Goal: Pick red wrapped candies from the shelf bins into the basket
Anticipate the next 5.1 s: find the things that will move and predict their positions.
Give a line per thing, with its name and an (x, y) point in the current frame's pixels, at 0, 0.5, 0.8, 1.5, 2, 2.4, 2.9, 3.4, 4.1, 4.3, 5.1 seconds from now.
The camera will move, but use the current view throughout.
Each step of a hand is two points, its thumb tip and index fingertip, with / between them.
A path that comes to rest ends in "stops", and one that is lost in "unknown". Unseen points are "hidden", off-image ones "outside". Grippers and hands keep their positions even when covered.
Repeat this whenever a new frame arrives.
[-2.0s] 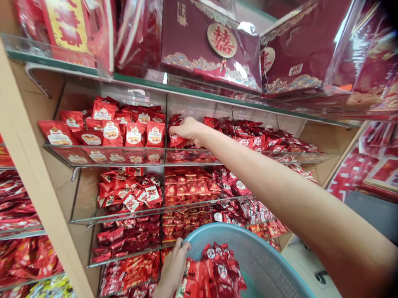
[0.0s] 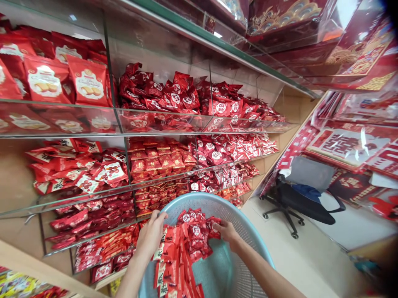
light blue plastic basket: (205, 257) (205, 257) (204, 257) (210, 232) (207, 223) (204, 217) (209, 223) (208, 224) (206, 221) (206, 220) (213, 238)
bunch of red wrapped candies: hidden hidden hidden hidden (182, 94) (171, 101) (158, 92) (150, 99) (154, 86) (156, 81) (198, 66)
left hand: (162, 221)/(167, 219) (162, 221)/(168, 219) (163, 220)/(168, 218) (159, 224)/(167, 218) (157, 228)/(166, 217) (157, 227)/(166, 221) (158, 227)/(166, 218) (157, 228)/(166, 218) (157, 229)/(166, 219) (157, 229)/(166, 220) (159, 227)/(166, 216)
right hand: (212, 222)/(211, 223) (209, 224)/(209, 226) (211, 226)/(211, 227) (214, 229)/(213, 227) (177, 90)/(183, 96) (165, 106)/(172, 101) (153, 95)/(157, 93) (139, 113)/(153, 100) (140, 93)/(150, 99) (141, 82)/(149, 89) (196, 48)/(182, 59)

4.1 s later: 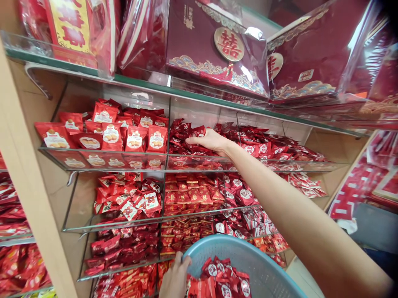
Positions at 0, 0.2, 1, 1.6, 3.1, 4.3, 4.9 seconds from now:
light blue plastic basket: (239, 280) (239, 278) outside outside outside outside outside
bunch of red wrapped candies: (198, 136) (200, 133) (234, 125) (264, 276) (255, 285) (249, 276) (248, 288)
left hand: (180, 274)/(190, 262) (180, 274)/(190, 264) (183, 272)/(191, 259) (186, 267)/(193, 261) stops
right hand: (188, 141)/(193, 144) (190, 135)/(194, 138) (235, 116)/(222, 120) (264, 260)/(258, 260) (246, 276)/(248, 275) (247, 266)/(247, 269) (244, 275)/(242, 277)

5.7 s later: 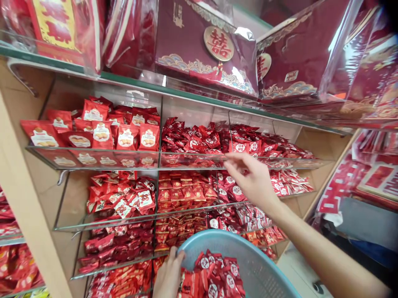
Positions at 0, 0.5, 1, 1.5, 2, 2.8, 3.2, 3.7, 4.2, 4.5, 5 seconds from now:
light blue plastic basket: (235, 276) (231, 270) (232, 270) (230, 270) (231, 270) (231, 268) (228, 265) (227, 264) (226, 260) (228, 263) outside
left hand: (176, 269)/(184, 252) (176, 269)/(184, 253) (175, 269)/(184, 253) (175, 270)/(184, 255) (175, 270)/(184, 253) (176, 269)/(184, 257) (176, 268)/(185, 257) (176, 266)/(184, 260) (175, 267)/(185, 260) (175, 267)/(185, 260) (180, 262)/(186, 258)
right hand: (227, 164)/(225, 157) (199, 144)/(198, 148) (198, 139)/(196, 144) (194, 153)/(192, 150) (191, 150)/(186, 149) (177, 136)/(179, 138) (177, 135)/(182, 136) (178, 140)/(174, 143) (171, 150)/(165, 137) (170, 152)/(166, 133) (173, 152)/(174, 146)

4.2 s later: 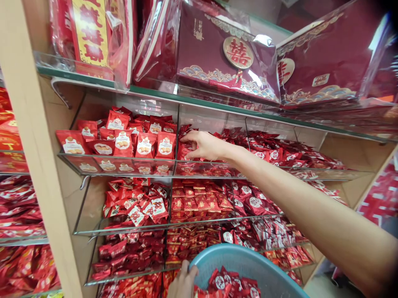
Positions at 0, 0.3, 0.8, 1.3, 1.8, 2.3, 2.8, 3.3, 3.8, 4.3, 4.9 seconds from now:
light blue plastic basket: (244, 282) (247, 286) outside outside outside outside outside outside outside outside (249, 292)
bunch of red wrapped candies: (186, 150) (185, 149) (188, 152) (189, 151) (232, 131) (251, 280) (252, 287) (240, 277) (236, 272) (224, 270) hidden
left hand: (187, 284)/(198, 277) (188, 284)/(197, 276) (193, 278)/(199, 274) (192, 280)/(199, 272) (190, 282)/(198, 268) (193, 279)/(200, 273) (193, 278)/(201, 273) (193, 280)/(200, 273) (194, 279)/(201, 273) (191, 283)/(199, 269) (187, 285)/(197, 270)
right hand: (187, 158)/(180, 144) (185, 159)/(181, 140) (189, 160)/(189, 153) (189, 156)/(187, 148) (232, 144)/(231, 130) (247, 270)/(251, 279) (246, 273)/(257, 284) (234, 266)/(234, 270) (234, 272)/(229, 255) (225, 273)/(220, 258) (235, 167)/(231, 161)

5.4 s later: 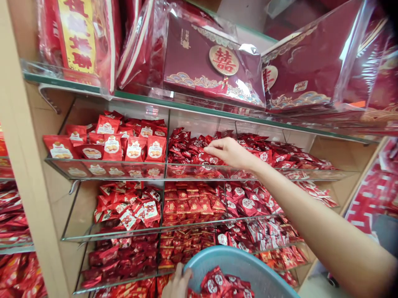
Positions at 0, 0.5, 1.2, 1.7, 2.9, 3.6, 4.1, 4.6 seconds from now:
light blue plastic basket: (238, 283) (237, 283) (238, 285) outside outside outside outside outside
bunch of red wrapped candies: (208, 157) (177, 156) (181, 154) (185, 156) (263, 282) outside outside (244, 297)
left hand: (181, 291)/(192, 280) (181, 291)/(192, 280) (180, 290)/(192, 281) (183, 287)/(192, 279) (187, 281)/(195, 275) stops
right hand: (205, 150)/(209, 158) (169, 162)/(175, 166) (182, 162)/(178, 160) (183, 168)/(187, 161) (269, 275)/(264, 270) outside/(255, 295) outside/(254, 289) (236, 269)/(237, 258)

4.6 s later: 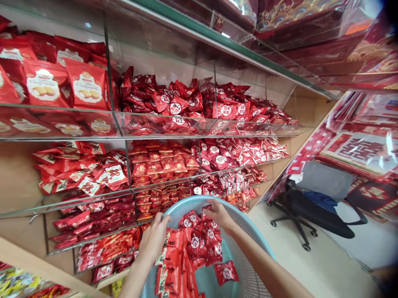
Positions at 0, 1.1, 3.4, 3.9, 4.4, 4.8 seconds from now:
light blue plastic basket: (210, 257) (212, 256) (207, 220) stops
bunch of red wrapped candies: hidden hidden (173, 106) (172, 83) (162, 104) (157, 108)
right hand: (205, 210)/(207, 202) (230, 289)/(219, 264) (176, 99)/(177, 100) (178, 82)/(179, 83) (174, 104)/(157, 96) (160, 115)/(147, 107)

